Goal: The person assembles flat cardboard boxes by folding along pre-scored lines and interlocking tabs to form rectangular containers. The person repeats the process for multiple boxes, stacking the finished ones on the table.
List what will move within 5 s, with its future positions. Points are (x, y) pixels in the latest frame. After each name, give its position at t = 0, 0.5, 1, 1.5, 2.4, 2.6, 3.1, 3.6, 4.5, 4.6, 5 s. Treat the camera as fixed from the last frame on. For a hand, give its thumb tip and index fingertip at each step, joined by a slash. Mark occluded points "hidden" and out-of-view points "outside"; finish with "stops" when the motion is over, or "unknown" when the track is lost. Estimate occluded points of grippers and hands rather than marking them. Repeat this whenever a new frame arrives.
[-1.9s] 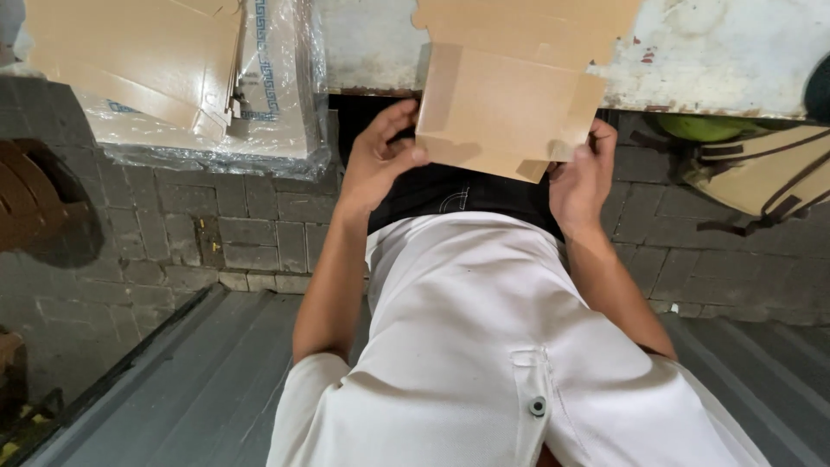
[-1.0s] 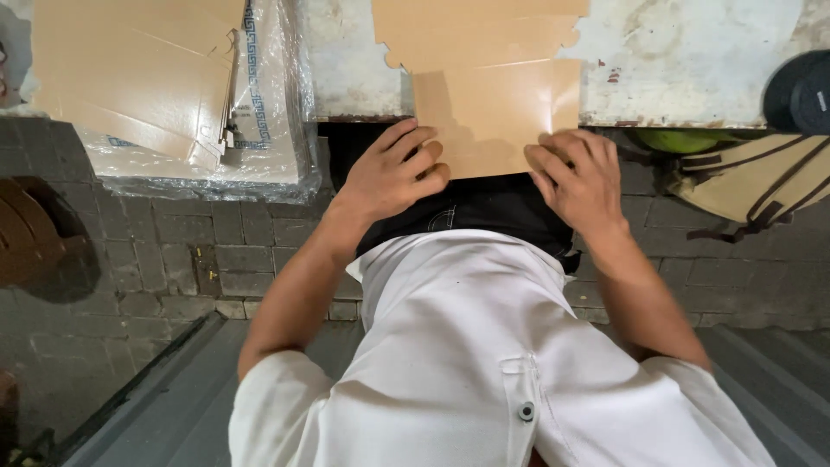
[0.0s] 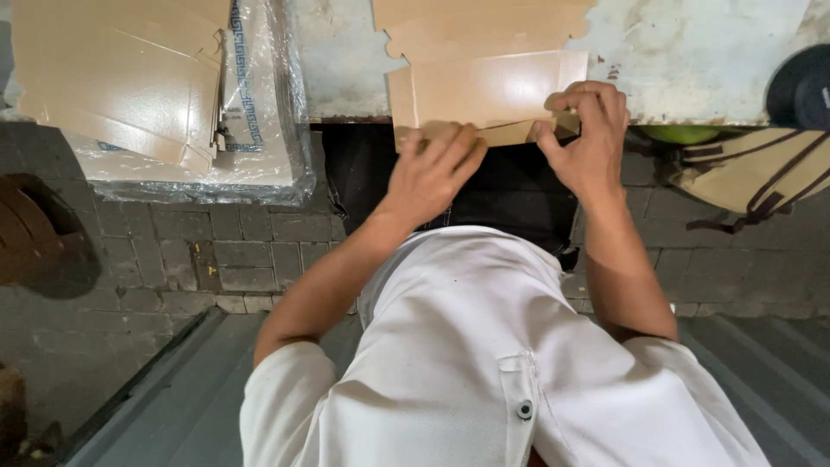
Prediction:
brown cardboard box blank: (485, 47) (483, 44) (493, 49) (454, 55) (470, 63) (473, 51) (473, 37) (473, 37) (473, 71) (473, 84) (465, 85)
left hand: (458, 151)/(476, 141) (477, 154)/(473, 144) (441, 160)/(434, 163) (428, 150)/(433, 149) (432, 190)/(420, 147) (409, 143)/(400, 111) (430, 99)/(377, 86) (447, 94)/(380, 74) (381, 146)/(402, 138) (382, 157)/(403, 147) (370, 145)/(371, 127)
right hand: (542, 121)/(555, 108) (496, 127)/(487, 122) (531, 135)/(527, 128) (631, 122)/(628, 87) (545, 117)/(539, 99) (551, 96)/(557, 92) (524, 72)/(577, 33) (511, 76)/(582, 1) (586, 88)/(595, 64) (578, 94)/(585, 69) (544, 124)/(578, 79)

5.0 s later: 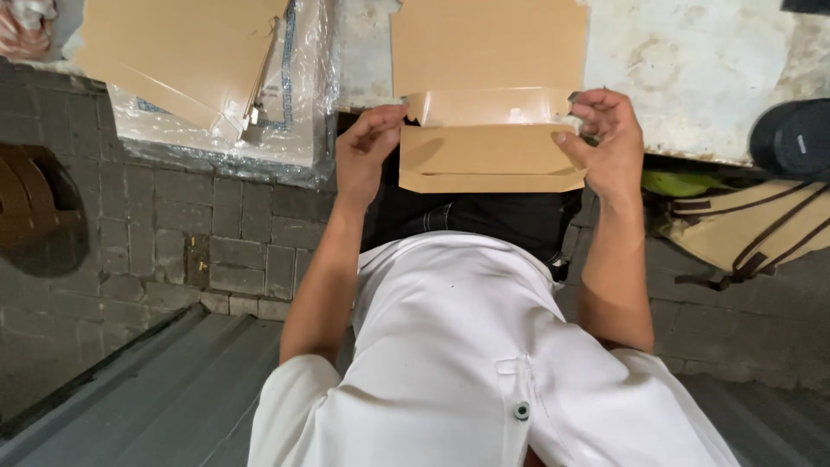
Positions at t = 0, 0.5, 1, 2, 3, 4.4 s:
brown cardboard box blank: (489, 88) (483, 96) (472, 90) (484, 87) (484, 83) (465, 93)
left hand: (397, 129)/(401, 114) (423, 129)/(436, 114) (417, 121)/(429, 108) (433, 116)/(439, 110) (406, 108)/(398, 100) (423, 71)/(425, 65)
right hand: (555, 135)/(589, 97) (538, 146)/(558, 111) (536, 117)/(543, 102) (537, 128)/(551, 98) (578, 105)/(600, 79) (515, 67)/(502, 23)

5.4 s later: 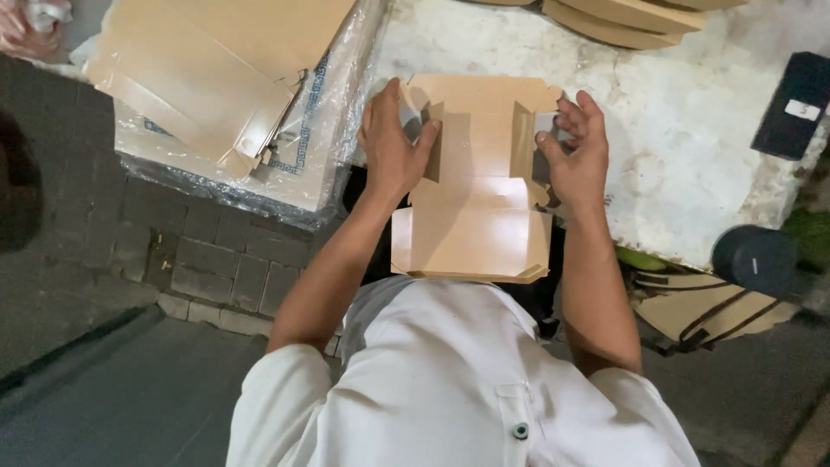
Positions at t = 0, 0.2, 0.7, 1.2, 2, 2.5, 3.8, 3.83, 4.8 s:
brown cardboard box blank: (475, 179) (475, 175) (477, 165) (479, 159) (477, 149) (478, 146) (467, 155) (470, 151) (432, 166)
left hand: (431, 119)/(394, 79) (429, 119)/(395, 76) (422, 98)/(432, 85) (420, 70)/(429, 67) (399, 74)/(416, 84) (401, 74)/(417, 83) (411, 104)/(425, 86) (410, 100)/(425, 84) (440, 262)/(435, 234)
right hand: (543, 134)/(579, 93) (554, 128)/(581, 92) (554, 101)/(556, 60) (554, 88)/(557, 68) (539, 62)/(546, 57) (536, 54)/(549, 47) (561, 150)/(588, 119) (570, 148)/(596, 120) (529, 245)/(534, 207)

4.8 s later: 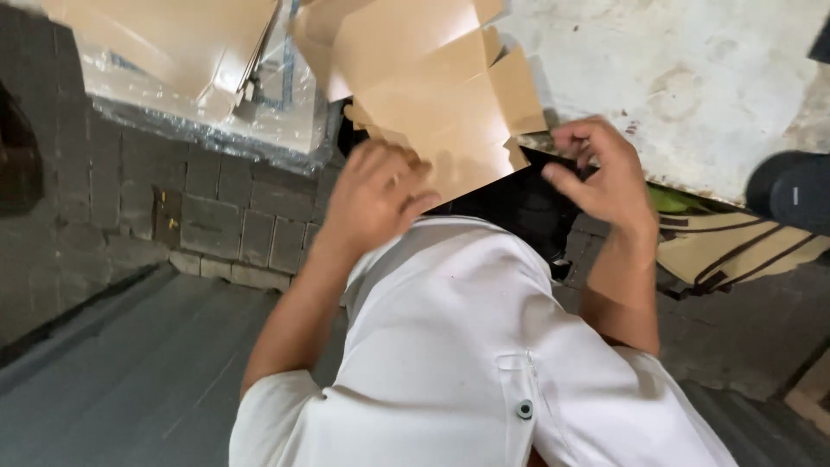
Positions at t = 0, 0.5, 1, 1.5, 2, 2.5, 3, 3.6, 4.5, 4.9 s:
brown cardboard box blank: (428, 91) (429, 74) (431, 52) (427, 45) (402, 49) (450, 78) (484, 113) (474, 112) (476, 103) (475, 100)
left hand: (440, 201)/(434, 171) (434, 185)/(429, 165) (414, 130)/(388, 145) (399, 121)/(379, 122) (478, 134)/(470, 118) (428, 173)/(432, 176) (454, 165)/(470, 172) (425, 144)/(456, 160) (438, 145)/(449, 159) (440, 131)/(452, 152)
right hand: (539, 180)/(544, 137) (495, 163)/(488, 142) (483, 116)/(508, 88) (523, 98)/(538, 70) (506, 124)/(506, 98) (483, 157)/(493, 151) (483, 154)/(477, 145) (478, 135)/(470, 138) (470, 137)/(465, 137) (470, 138)/(466, 138)

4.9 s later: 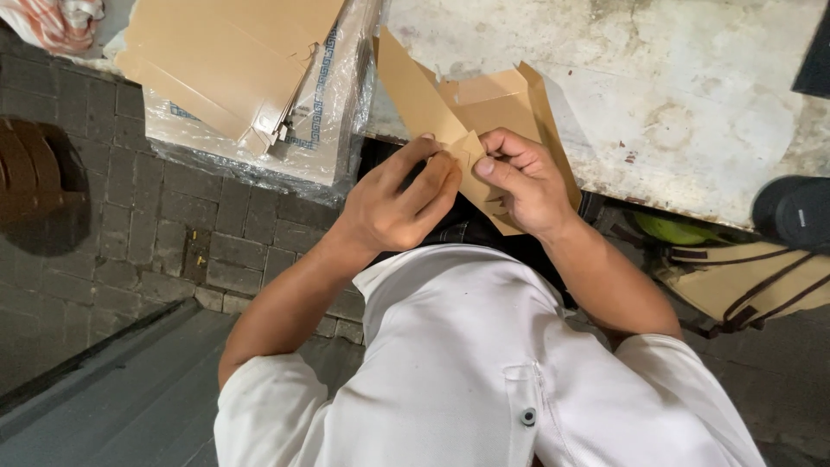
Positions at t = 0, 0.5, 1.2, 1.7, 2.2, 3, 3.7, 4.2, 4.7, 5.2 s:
brown cardboard box blank: (480, 127) (472, 132) (467, 139) (479, 135) (495, 121) (540, 104) (569, 100) (564, 100) (563, 102) (577, 88)
left hand: (450, 151)/(460, 169) (448, 160)/(450, 171) (433, 170)/(438, 174) (460, 177)/(466, 173) (467, 180)/(451, 147) (472, 163)/(493, 144) (506, 151)/(485, 149) (504, 135)/(484, 140) (511, 141)/(502, 144) (508, 152)/(537, 146)
right hand: (478, 162)/(474, 162) (477, 164)/(476, 167) (468, 168)/(471, 148) (479, 165)/(485, 145) (475, 181)/(489, 172) (546, 137)/(567, 117) (525, 159)/(535, 160) (532, 151)/(526, 160) (529, 158)/(521, 157) (551, 150)/(544, 134)

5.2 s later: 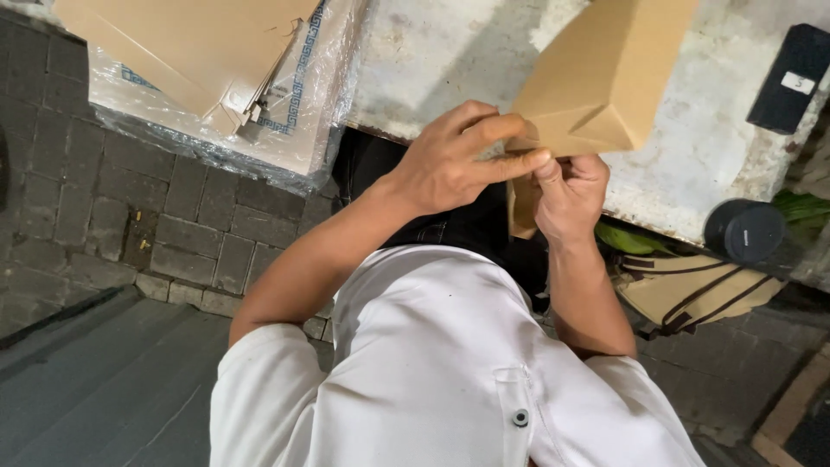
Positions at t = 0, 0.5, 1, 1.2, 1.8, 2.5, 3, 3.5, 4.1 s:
brown cardboard box blank: (584, 97) (514, 109) (476, 136) (475, 140) (437, 116) (419, 138) (436, 145) stops
left hand: (514, 155)/(544, 151) (484, 141)/(471, 72) (428, 102)/(418, 32) (429, 77)/(430, 18) (520, 124)/(513, 100) (494, 137)/(490, 122) (478, 121)/(474, 109) (489, 138)/(485, 127) (486, 140)/(480, 135)
right hand: (547, 157)/(541, 140) (477, 187)/(484, 145) (615, 154)/(650, 105) (560, 143)/(591, 74) (519, 145)/(542, 103) (508, 153)/(536, 115) (514, 127)/(513, 128) (512, 129)/(536, 113) (509, 126)/(525, 124)

